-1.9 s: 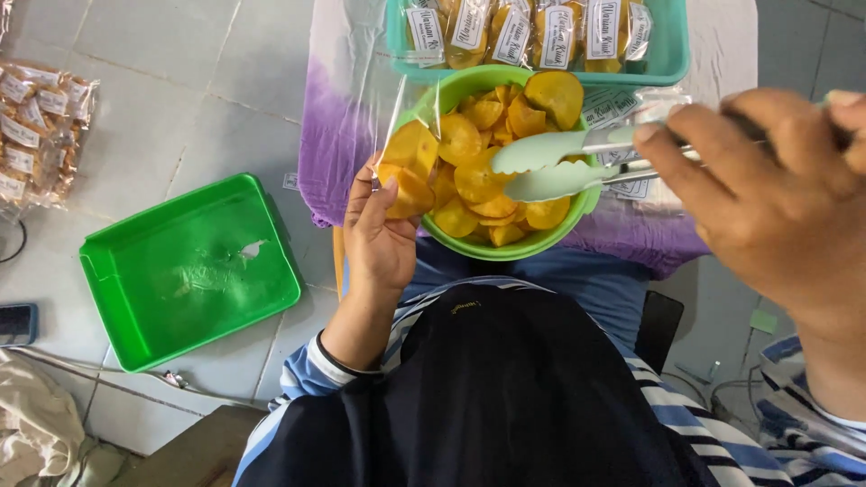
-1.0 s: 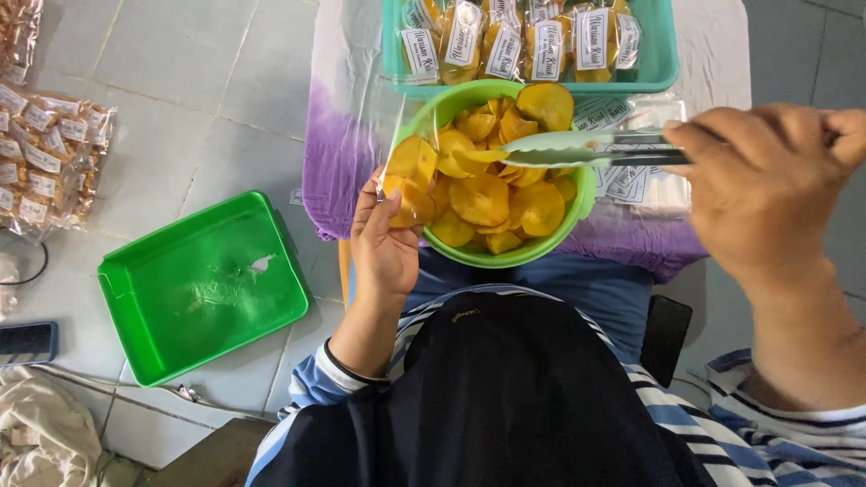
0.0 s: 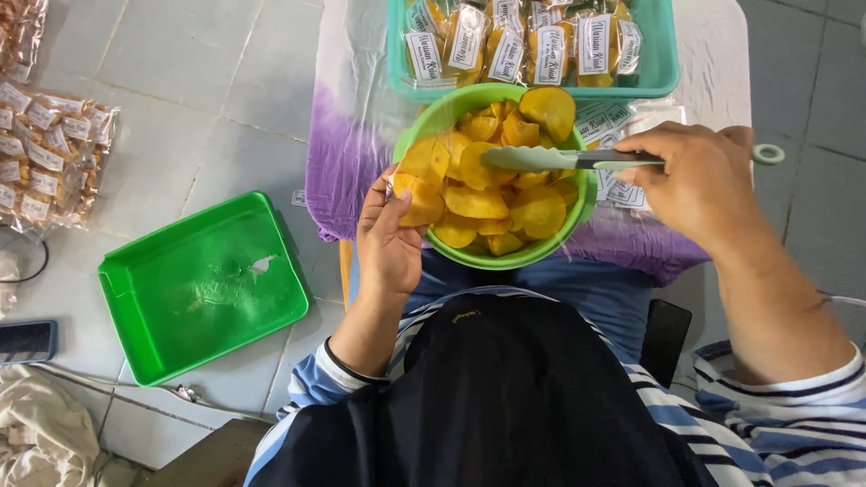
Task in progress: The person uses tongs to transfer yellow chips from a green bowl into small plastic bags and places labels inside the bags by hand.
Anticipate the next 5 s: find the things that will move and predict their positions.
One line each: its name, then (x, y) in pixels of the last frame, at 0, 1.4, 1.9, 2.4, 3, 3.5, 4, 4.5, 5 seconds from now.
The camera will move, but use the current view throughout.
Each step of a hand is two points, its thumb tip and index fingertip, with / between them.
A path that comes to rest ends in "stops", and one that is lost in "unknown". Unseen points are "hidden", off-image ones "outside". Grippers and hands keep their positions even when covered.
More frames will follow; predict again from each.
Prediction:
mint green kitchen tongs: (622, 160) (633, 159) (629, 178) (625, 183) (578, 187) (658, 189) (620, 181) (586, 165) (645, 180)
clear plastic bag of yellow chips: (422, 165) (418, 164) (417, 166) (403, 163) (394, 144) (409, 143) (413, 159) stops
left hand: (404, 195)/(398, 168) (400, 194)/(393, 169) (401, 196)/(394, 170) (393, 197)/(382, 171) (383, 178)/(368, 150) (391, 171)/(376, 137) (387, 188)/(372, 160) stops
right hand: (621, 172)/(619, 146) (638, 179)/(639, 139) (636, 191)/(625, 155) (629, 198)/(624, 164) (589, 168)/(571, 169) (657, 200)/(671, 174) (651, 201)/(631, 163) (615, 167)/(587, 147) (641, 197)/(654, 168)

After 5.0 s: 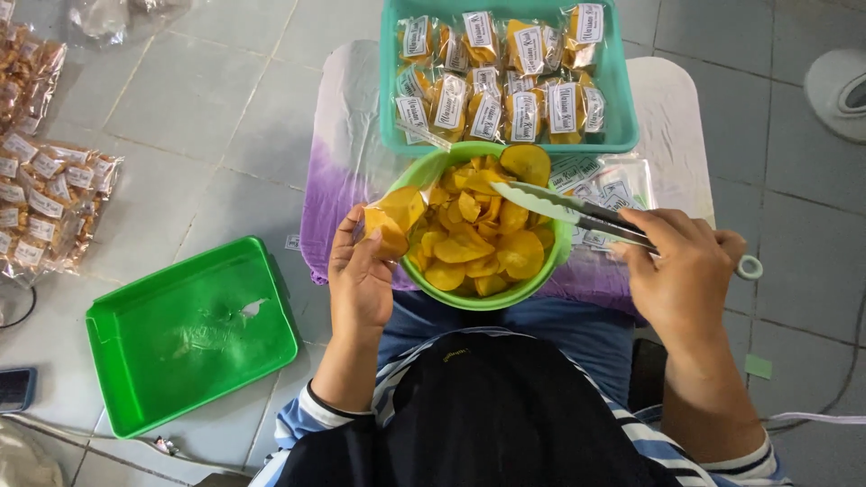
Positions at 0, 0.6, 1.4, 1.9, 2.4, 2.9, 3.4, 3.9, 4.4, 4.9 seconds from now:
mint green kitchen tongs: (617, 226) (635, 233) (641, 239) (654, 236) (637, 245) (643, 243) (644, 245) (677, 247) (652, 261) (600, 248)
clear plastic bag of yellow chips: (402, 204) (415, 212) (414, 212) (420, 214) (416, 215) (414, 213) (434, 212) (424, 214) (435, 221) (411, 209)
large curved yellow chip: (487, 180) (503, 177) (512, 181) (524, 173) (513, 186) (518, 181) (516, 182) (547, 162) (515, 204) (465, 216)
left hand: (376, 233)/(361, 210) (381, 225)/(367, 207) (372, 208)/(369, 198) (381, 215)/(378, 208) (366, 217)/(371, 215) (382, 226)/(377, 209) (398, 221)/(391, 203) (376, 219)/(383, 206) (389, 227)/(398, 216) (357, 220)/(363, 208)
right hand: (615, 241)/(623, 215) (640, 254)/(651, 223) (650, 260)/(661, 227) (666, 261)/(674, 230) (647, 268)/(656, 234) (650, 267)/(661, 235) (652, 269)/(664, 235) (678, 269)/(692, 235) (660, 282)/(666, 253) (608, 275)/(618, 236)

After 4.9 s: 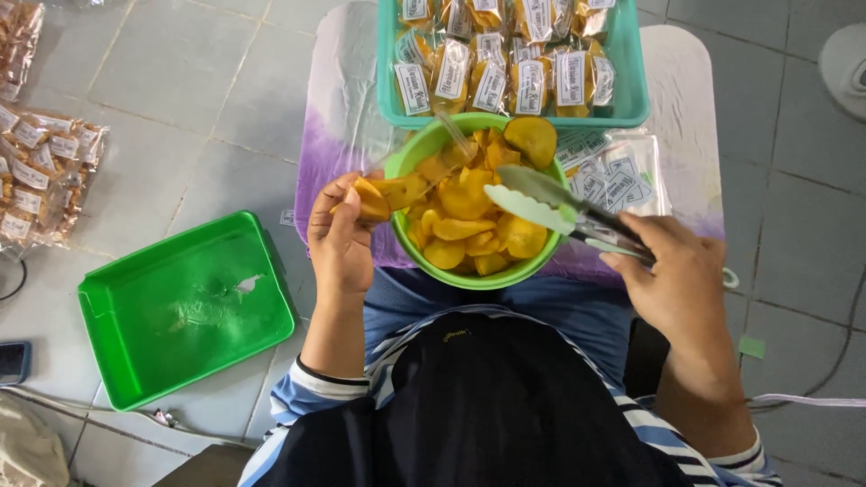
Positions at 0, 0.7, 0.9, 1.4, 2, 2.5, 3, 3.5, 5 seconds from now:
mint green kitchen tongs: (604, 229) (655, 204) (681, 200) (647, 197) (629, 230) (621, 242) (612, 239) (598, 224) (603, 193)
clear plastic bag of yellow chips: (409, 185) (403, 185) (404, 185) (413, 190) (423, 162) stops
large round dark yellow chip: (530, 139) (530, 139) (530, 139) (527, 148) (496, 186) (462, 207) (462, 207) (456, 191) (459, 186)
left hand: (352, 196)/(358, 183) (352, 198)/(354, 183) (355, 197)/(357, 183) (367, 202)/(370, 185) (385, 189)/(377, 164) (389, 182)/(380, 153) stops
right hand: (611, 256)/(622, 216) (685, 219)/(677, 195) (664, 227)/(703, 182) (648, 224)/(662, 188) (631, 252)/(645, 220) (622, 259)/(641, 227) (623, 244)/(622, 225) (614, 236)/(612, 210) (606, 218)/(613, 174)

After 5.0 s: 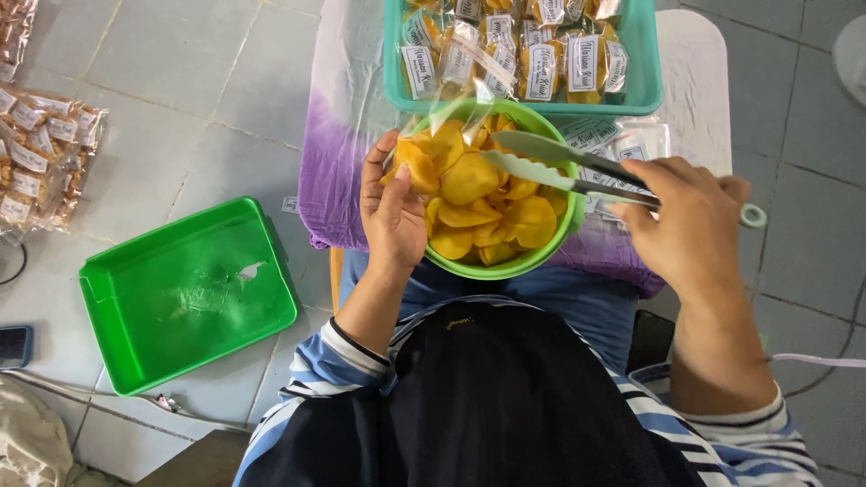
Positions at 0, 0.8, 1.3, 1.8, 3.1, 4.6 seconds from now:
mint green kitchen tongs: (616, 183) (598, 220) (608, 210) (628, 170) (644, 169) (630, 192)
round yellow chip: hidden (456, 212) (476, 188) (503, 152) (506, 147) hidden
right hand: (617, 209)/(626, 163) (603, 244)/(605, 203) (616, 232)/(617, 196) (630, 193)/(634, 157) (647, 153)/(634, 156) (659, 203)/(649, 188)

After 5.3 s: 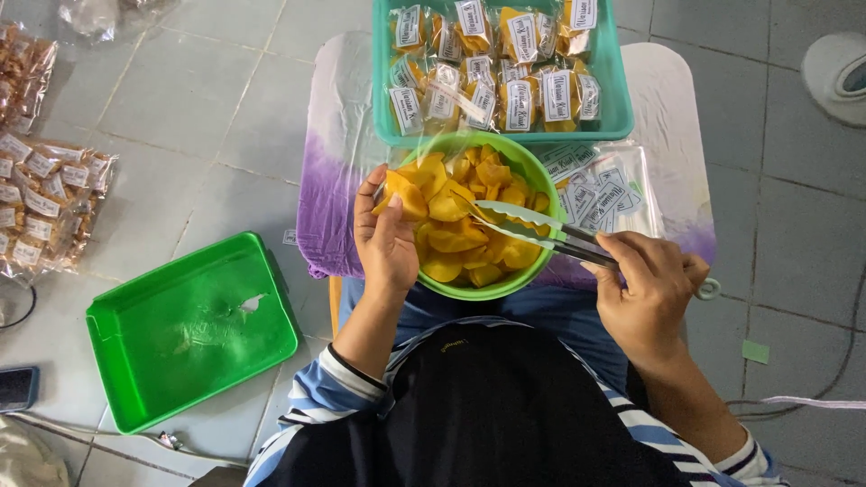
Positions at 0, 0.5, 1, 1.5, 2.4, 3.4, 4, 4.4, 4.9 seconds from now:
mint green kitchen tongs: (587, 246) (588, 245) (587, 245) (588, 234) (618, 207) (623, 199) (690, 216) (695, 218) (683, 227)
clear plastic bag of yellow chips: (426, 170) (426, 170) (425, 169) (423, 173) (422, 175) (423, 173) (439, 182) (456, 193) (462, 205)
small yellow chip: hidden hidden hidden hidden hidden hidden (547, 159) (538, 162) (515, 193)
left hand: (395, 199)/(382, 172) (395, 199)/(383, 172) (394, 199)/(382, 172) (393, 201)/(379, 174) (393, 201)/(380, 175) (396, 202)/(383, 174) (410, 203)/(399, 180) (433, 212)/(429, 192) (444, 218)/(446, 197)
right hand: (592, 255)/(602, 240) (597, 256)/(604, 240) (598, 258)/(605, 240) (595, 250)/(610, 217) (616, 225)/(619, 193) (623, 220)/(620, 188) (697, 239)/(713, 201) (708, 237)/(723, 209) (684, 239)/(698, 215)

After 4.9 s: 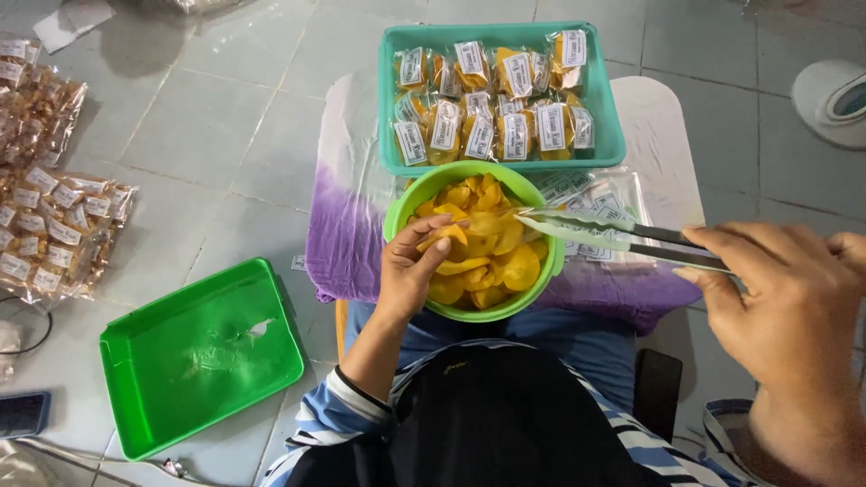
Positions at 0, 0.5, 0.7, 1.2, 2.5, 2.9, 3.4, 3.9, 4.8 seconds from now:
mint green kitchen tongs: (677, 246) (685, 256) (680, 264) (638, 258) (618, 248) (603, 218) (578, 204) (636, 213) (541, 243)
clear plastic bag of yellow chips: (464, 229) (476, 238) (476, 240) (460, 234) (422, 216) (421, 209) (424, 205) (421, 200) (453, 264)
left hand: (447, 241)/(449, 221) (444, 237)/(443, 214) (449, 239)/(445, 211) (455, 240)/(447, 205) (397, 237)/(380, 227) (394, 236)/(383, 210) (396, 234)/(383, 205) (392, 232)/(383, 205) (440, 292)/(455, 310)
right hand: (678, 258)/(690, 235) (697, 272)/(704, 237) (690, 278)/(689, 244) (645, 272)/(641, 245) (623, 270)/(628, 233) (600, 238)/(605, 197) (576, 211)/(567, 183) (630, 228)/(631, 198) (524, 274)/(545, 218)

